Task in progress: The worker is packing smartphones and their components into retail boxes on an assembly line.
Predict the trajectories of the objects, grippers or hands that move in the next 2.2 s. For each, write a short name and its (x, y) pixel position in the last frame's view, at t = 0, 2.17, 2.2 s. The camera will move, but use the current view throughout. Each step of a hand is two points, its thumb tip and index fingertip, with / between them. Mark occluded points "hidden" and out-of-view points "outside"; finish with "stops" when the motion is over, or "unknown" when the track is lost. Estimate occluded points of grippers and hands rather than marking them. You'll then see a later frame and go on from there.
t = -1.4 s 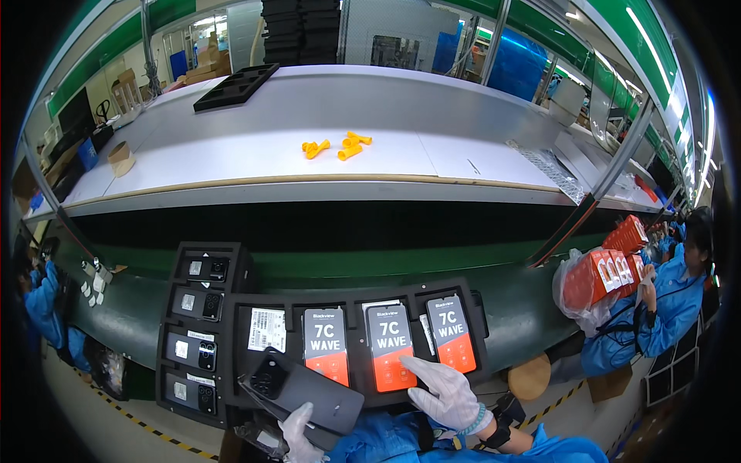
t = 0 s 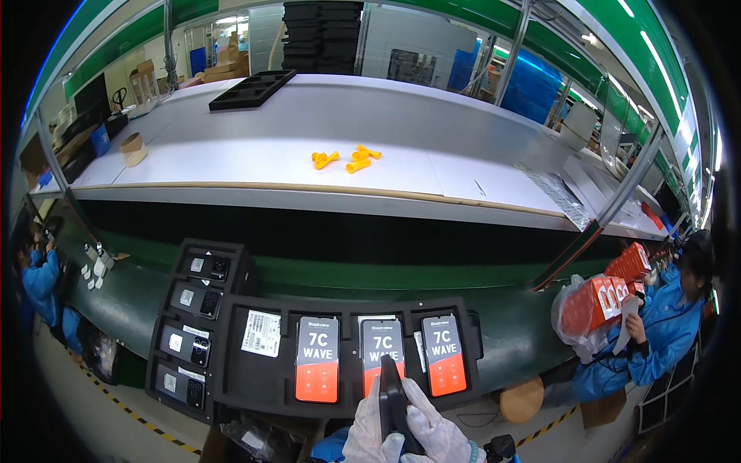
stacked pair of dark smartphones with 7C WAVE screen film: (394, 405) (412, 363) (413, 363)
left hand: (397, 433)/(367, 396) (393, 391)/(372, 369) (386, 387)/(365, 367)
right hand: (404, 459)/(404, 406) (436, 419)/(447, 358) (439, 418)/(447, 359)

